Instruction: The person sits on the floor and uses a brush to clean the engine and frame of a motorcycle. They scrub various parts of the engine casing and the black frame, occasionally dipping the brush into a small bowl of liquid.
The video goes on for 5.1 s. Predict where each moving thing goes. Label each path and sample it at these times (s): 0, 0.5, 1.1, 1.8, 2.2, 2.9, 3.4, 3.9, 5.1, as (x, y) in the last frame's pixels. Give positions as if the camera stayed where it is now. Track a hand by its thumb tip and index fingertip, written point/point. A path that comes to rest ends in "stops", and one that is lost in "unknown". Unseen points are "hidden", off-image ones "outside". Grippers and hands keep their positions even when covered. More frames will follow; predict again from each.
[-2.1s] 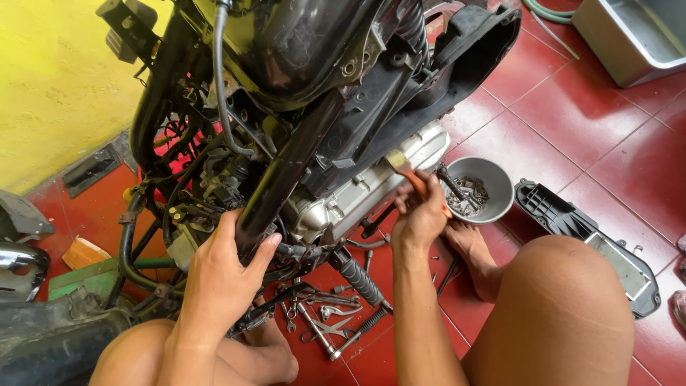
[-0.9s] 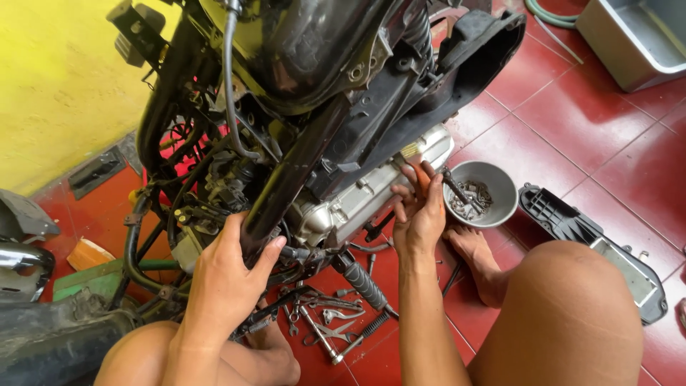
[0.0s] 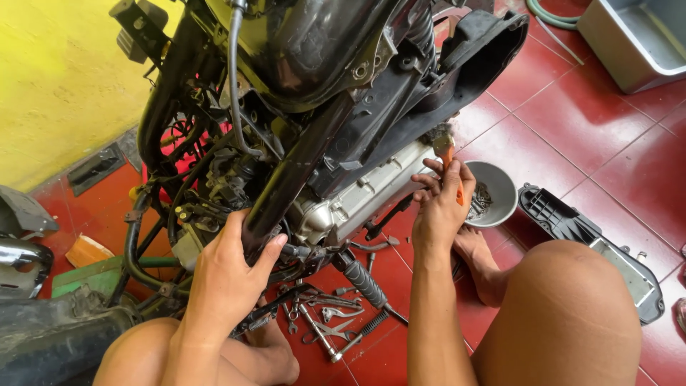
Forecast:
small orange-handled paintbrush: (449, 164) (419, 184) (395, 198) (380, 203) (371, 206) (403, 187) (434, 147) (649, 16) (508, 137)
left hand: (279, 241)/(256, 221) (279, 241)/(254, 220) (280, 242)/(256, 219) (281, 242)/(257, 224) (281, 240)/(256, 222) (284, 239)/(260, 221) (288, 208)/(262, 197) (290, 230)/(254, 201) (419, 189)/(381, 141)
right hand: (458, 166)/(456, 160) (434, 184)/(425, 182) (413, 196)/(403, 195) (394, 197)/(388, 203) (389, 198)/(378, 200) (415, 180)/(408, 183) (442, 142)/(435, 138) (617, 37)/outside (506, 151)/(499, 141)

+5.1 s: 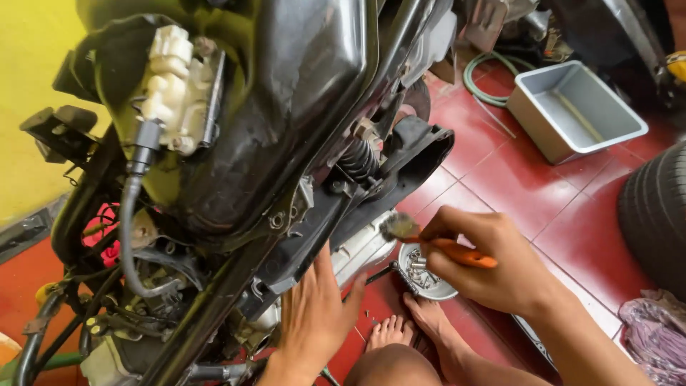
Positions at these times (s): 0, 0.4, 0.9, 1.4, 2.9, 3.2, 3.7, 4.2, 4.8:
small orange-handled paintbrush: (437, 243) (351, 211) (385, 178) (420, 195) (443, 170) (471, 162) (466, 154) (479, 159) (474, 154)
left hand: (362, 277)/(320, 230) (354, 279)/(319, 233) (351, 270)/(313, 228) (351, 269)/(314, 227) (346, 274)/(314, 230) stops
right hand: (436, 258)/(429, 246) (346, 219)/(344, 212) (389, 186)/(383, 176) (428, 206)/(415, 196) (451, 186)/(448, 171) (476, 163)/(486, 162) (479, 169)/(474, 157) (489, 167)/(488, 152) (479, 169)/(478, 152)

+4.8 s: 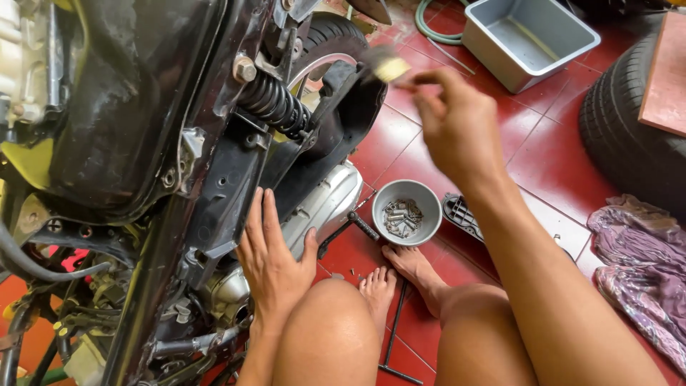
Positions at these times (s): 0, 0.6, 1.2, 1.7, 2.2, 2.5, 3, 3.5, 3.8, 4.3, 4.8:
small orange-handled paintbrush: (413, 81) (360, 102) (389, 111) (373, 124) (354, 126) (354, 105) (357, 166) (386, 146) (393, 122) (412, 142) (426, 92)
right hand: (420, 97)/(417, 80) (376, 136)/(362, 99) (386, 108)/(394, 115) (378, 135)/(381, 132) (373, 151)/(363, 138) (368, 128)/(358, 109) (382, 179)/(372, 180) (393, 154)/(393, 147) (397, 130)/(393, 117) (419, 144)/(415, 142) (432, 108)/(427, 97)

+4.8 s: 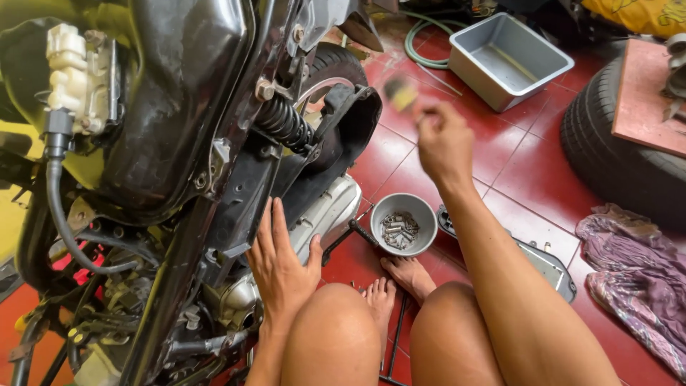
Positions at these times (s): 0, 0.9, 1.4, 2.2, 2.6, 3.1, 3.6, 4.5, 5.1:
small orange-handled paintbrush: (415, 107) (396, 143) (376, 167) (361, 177) (360, 180) (347, 229) (363, 209) (405, 242) (412, 202)
left hand: (316, 236)/(280, 204) (313, 242)/(273, 205) (309, 242)/(273, 207) (308, 244)/(275, 207) (309, 246)/(275, 210) (319, 249)/(278, 206) outside/(228, 307) (192, 311)/(171, 294) (182, 323)/(155, 310)
right hand: (421, 121)/(416, 112) (407, 148)/(398, 142) (383, 166)/(384, 167) (370, 185)/(361, 178) (370, 183)/(364, 182) (354, 225)/(351, 231) (374, 214)/(379, 208) (420, 254)/(413, 231) (419, 227)/(416, 192)

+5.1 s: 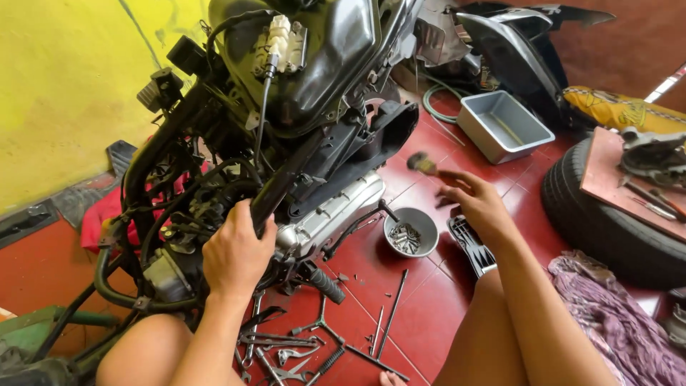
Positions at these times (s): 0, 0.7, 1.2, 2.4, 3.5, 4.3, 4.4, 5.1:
small orange-handled paintbrush: (439, 175) (418, 190) (406, 200) (364, 208) (344, 213) (333, 229) stops
right hand: (443, 188)/(441, 171) (419, 184)/(412, 187) (400, 201)/(396, 197) (360, 213)/(354, 208) (342, 213)/(339, 208) (330, 230)/(328, 226) (336, 221)/(333, 218) (330, 232)/(327, 230)

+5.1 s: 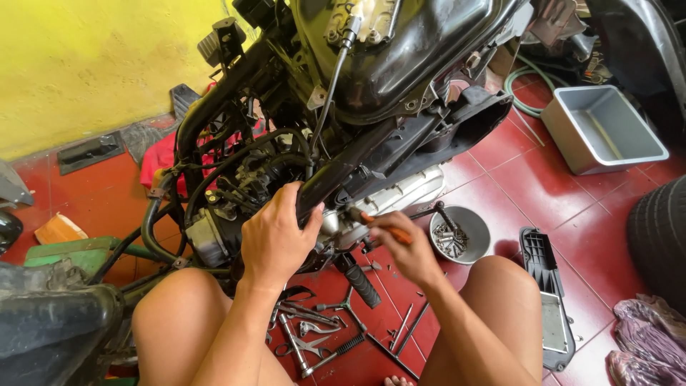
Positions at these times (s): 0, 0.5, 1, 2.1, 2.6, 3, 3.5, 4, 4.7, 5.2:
small orange-handled paintbrush: (378, 225) (390, 217) (389, 217) (382, 218) (395, 216) (382, 219) (412, 210) (401, 212) (381, 205) (364, 224)
right hand: (371, 230)/(368, 226) (390, 210)/(390, 207) (390, 213)/(389, 207) (386, 213)/(385, 211) (396, 209)/(394, 205) (376, 218)/(374, 213) (410, 207)/(409, 202) (401, 203)/(395, 195) (386, 212)/(387, 203) (368, 225)/(373, 217)

